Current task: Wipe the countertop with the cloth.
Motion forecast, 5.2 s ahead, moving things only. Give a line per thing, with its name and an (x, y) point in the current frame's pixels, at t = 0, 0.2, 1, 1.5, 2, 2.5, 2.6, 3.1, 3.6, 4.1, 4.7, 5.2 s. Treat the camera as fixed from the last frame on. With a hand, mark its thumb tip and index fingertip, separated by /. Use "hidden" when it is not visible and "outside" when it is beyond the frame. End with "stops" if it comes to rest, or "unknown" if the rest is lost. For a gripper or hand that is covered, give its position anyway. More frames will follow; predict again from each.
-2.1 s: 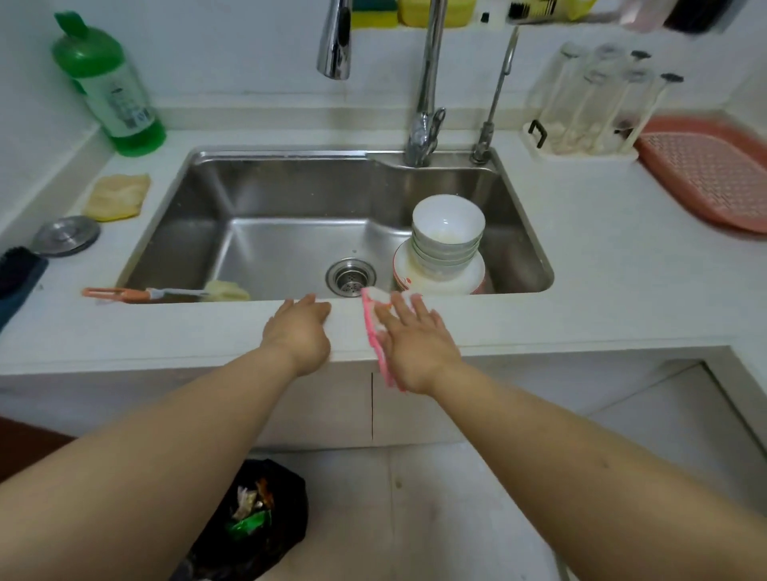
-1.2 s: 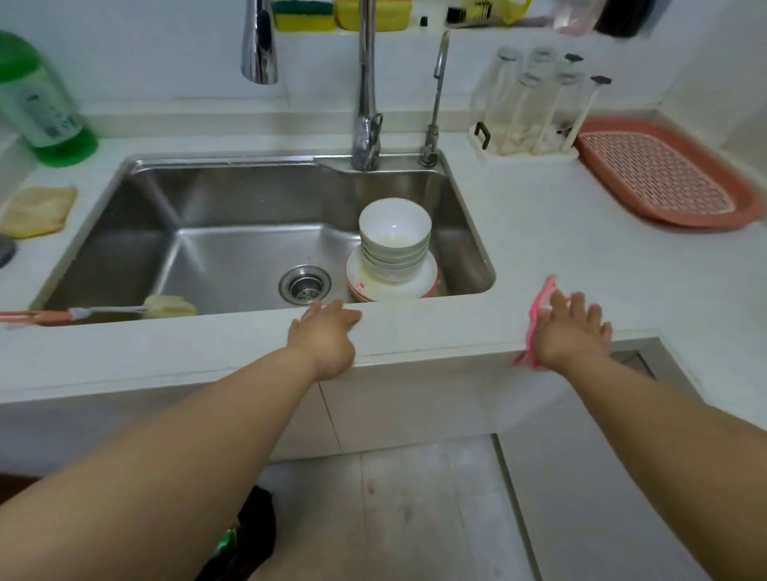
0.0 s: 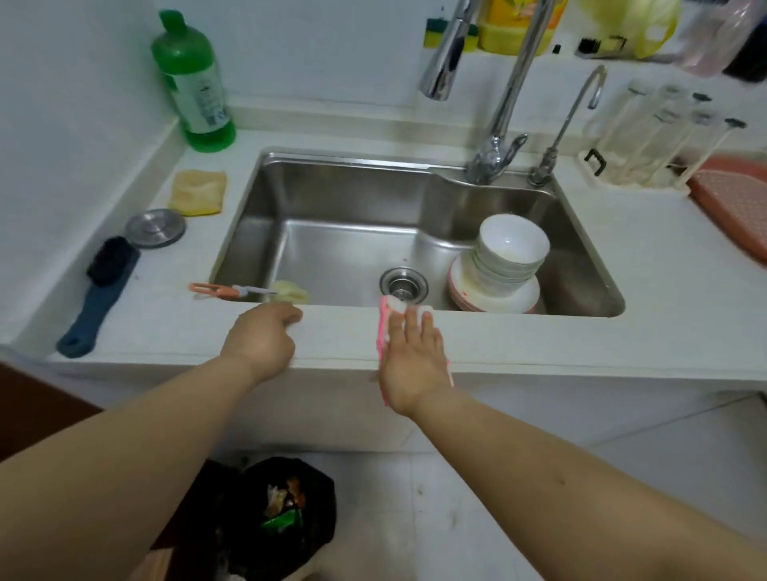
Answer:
white cloth with pink trim: (391, 328) (289, 324) (348, 357) (461, 302) (451, 198) (432, 166) (431, 163) (420, 154) (408, 154) (435, 170) (403, 162) (409, 156)
left hand: (280, 337)/(297, 309) (190, 342)/(208, 310) (210, 310)/(235, 311) (386, 254)/(402, 251) (460, 168)/(465, 171) (441, 150)/(449, 142) (442, 146)/(449, 141) (421, 149)/(431, 139) (407, 140)/(415, 140) (439, 117)/(437, 116) (398, 128)/(399, 133) (384, 146)/(383, 168)
right hand: (391, 339)/(401, 304) (291, 341)/(295, 300) (352, 351)/(335, 326) (460, 261)/(447, 263) (488, 179)/(482, 160) (514, 146)/(514, 147) (517, 150)/(515, 153) (418, 156)/(422, 148) (402, 159)/(402, 160) (439, 169)/(438, 164) (403, 140)/(398, 127) (412, 122)/(407, 123)

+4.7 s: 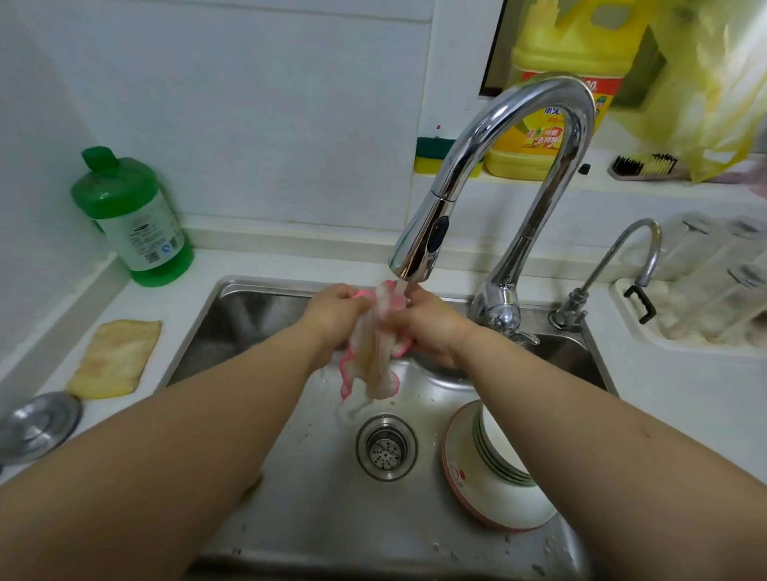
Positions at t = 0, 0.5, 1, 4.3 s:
white cloth with pink trim: (374, 345) (385, 327) (378, 317) (395, 349)
left hand: (370, 295)/(369, 304) (354, 309)/(357, 324) (367, 302)/(387, 309) (399, 311)/(399, 324)
right hand: (372, 321)/(369, 295) (390, 285)/(385, 281) (363, 305)/(367, 321) (384, 295)/(394, 311)

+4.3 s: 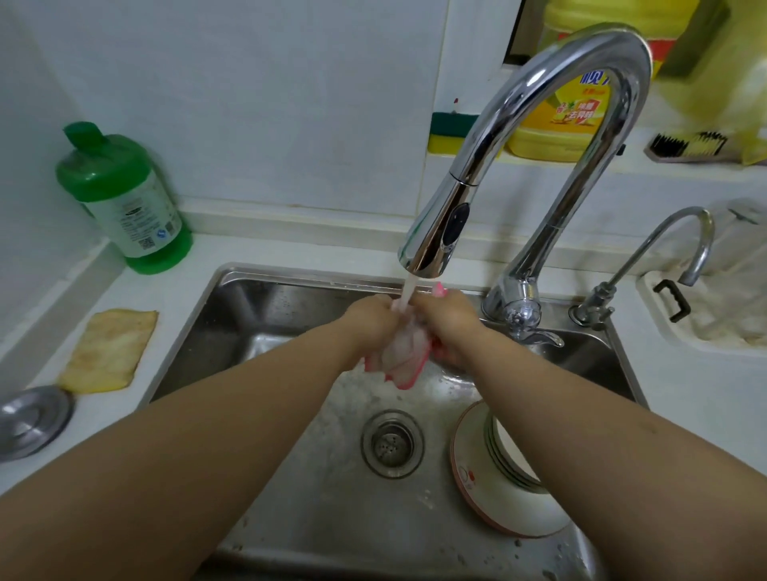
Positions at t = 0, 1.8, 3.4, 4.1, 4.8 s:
white cloth with pink trim: (404, 347) (393, 302) (391, 329) (402, 338) (393, 357)
left hand: (408, 307)/(409, 320) (382, 295)/(405, 312) (386, 307)/(409, 319) (406, 311)/(409, 304) (345, 339)/(351, 335)
right hand: (393, 288)/(404, 305) (375, 288)/(387, 309) (402, 280)/(397, 295) (395, 303)/(390, 301) (450, 349)/(445, 344)

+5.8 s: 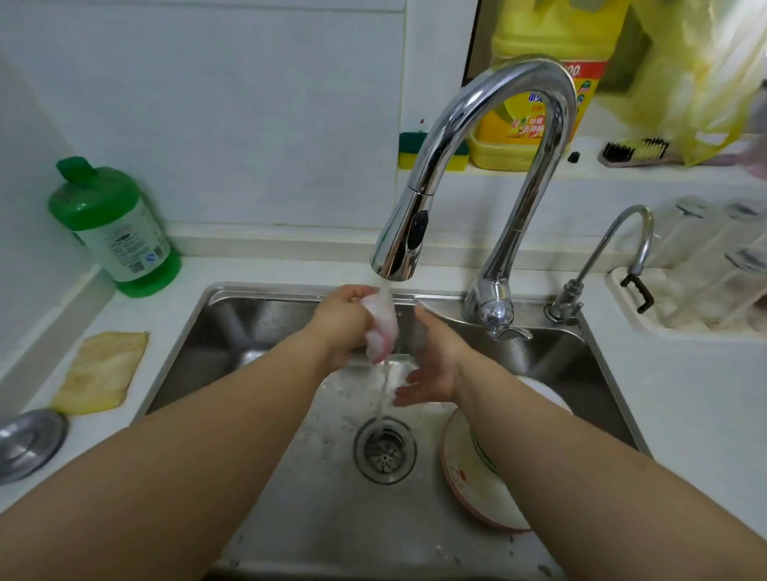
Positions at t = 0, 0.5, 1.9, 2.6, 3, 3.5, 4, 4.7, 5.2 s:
white cloth with pink trim: (380, 323) (368, 333) (377, 352) (383, 346) (370, 381) (401, 378) (406, 399) (434, 365) (520, 339)
left hand: (366, 323)/(380, 296) (370, 318)/(385, 325) (380, 393)/(383, 371) (368, 359)/(368, 346) (383, 412)/(381, 403) (386, 380)/(395, 356) (375, 386)/(385, 349) (416, 324)/(422, 335) (481, 361)/(497, 334)
right hand: (407, 308)/(390, 345) (354, 308)/(362, 296) (381, 369)/(374, 343) (380, 371)/(382, 323) (381, 388)/(370, 349) (409, 412)/(406, 411) (390, 410)/(385, 404) (448, 363)/(431, 347) (536, 300)/(546, 300)

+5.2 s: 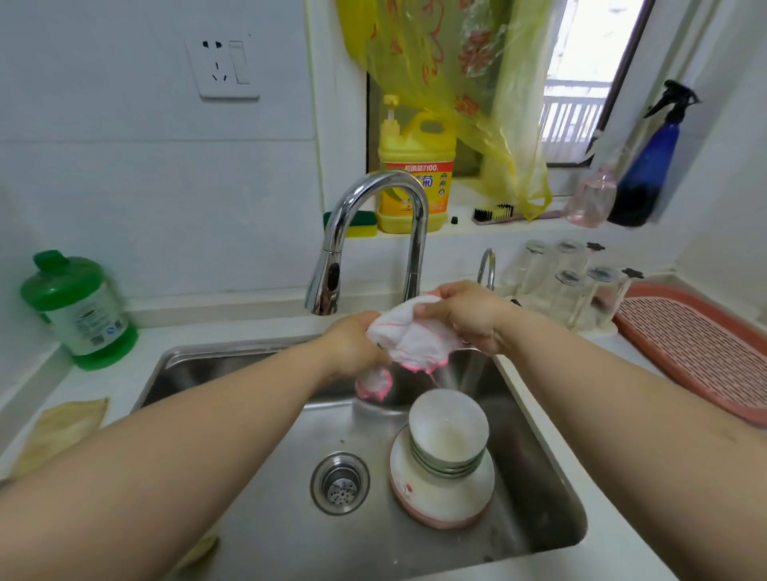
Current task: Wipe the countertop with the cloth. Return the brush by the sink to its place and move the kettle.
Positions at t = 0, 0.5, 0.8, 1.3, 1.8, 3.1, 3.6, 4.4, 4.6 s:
white cloth with pink trim: (407, 340) (428, 300) (419, 294) (429, 284) (439, 204) (381, 203) (390, 205) stops
sponge bottle brush with orange handle: (197, 553) (197, 553) (197, 553) (197, 553) (197, 553) (197, 553) (197, 553) (109, 579) outside
left hand: (385, 361)/(394, 341) (426, 273)/(413, 274) (428, 243)/(410, 255) (429, 267)/(415, 256) (434, 234)/(427, 165) (383, 220)/(352, 176) (229, 384)/(213, 384) outside outside
right hand: (413, 313)/(418, 311) (434, 299)/(432, 297) (438, 268)/(425, 277) (442, 262)/(441, 260) (465, 210)/(478, 179) (411, 202)/(395, 170) (354, 411)/(377, 408) (72, 577)/(97, 569) outside

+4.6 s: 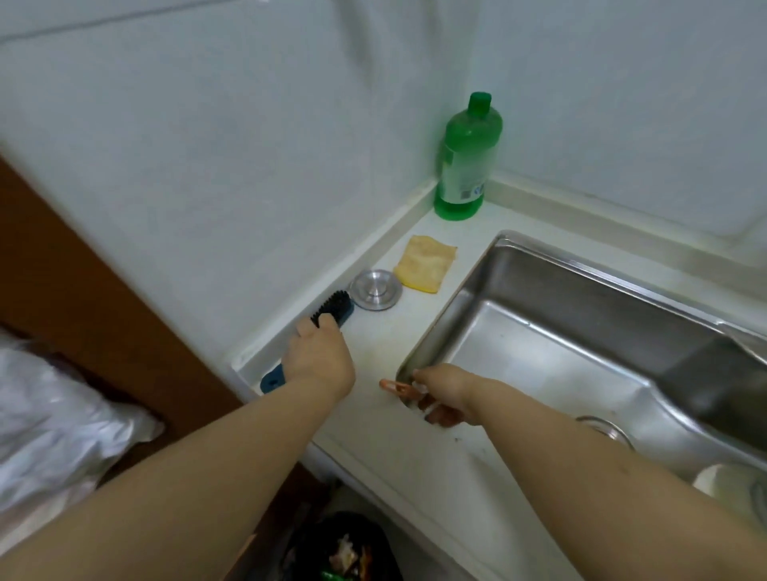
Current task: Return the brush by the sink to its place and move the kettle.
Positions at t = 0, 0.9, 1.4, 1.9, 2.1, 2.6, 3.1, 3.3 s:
blue scrub brush with black bristles: (312, 335) (387, 368) outside hidden hidden hidden hidden hidden
sponge bottle brush with orange handle: (424, 397) (524, 377) outside outside outside outside outside outside
left hand: (329, 353)/(323, 325) (379, 369)/(374, 362) outside outside outside outside outside outside
right hand: (416, 373)/(414, 397) (538, 402)/(525, 370) outside unknown

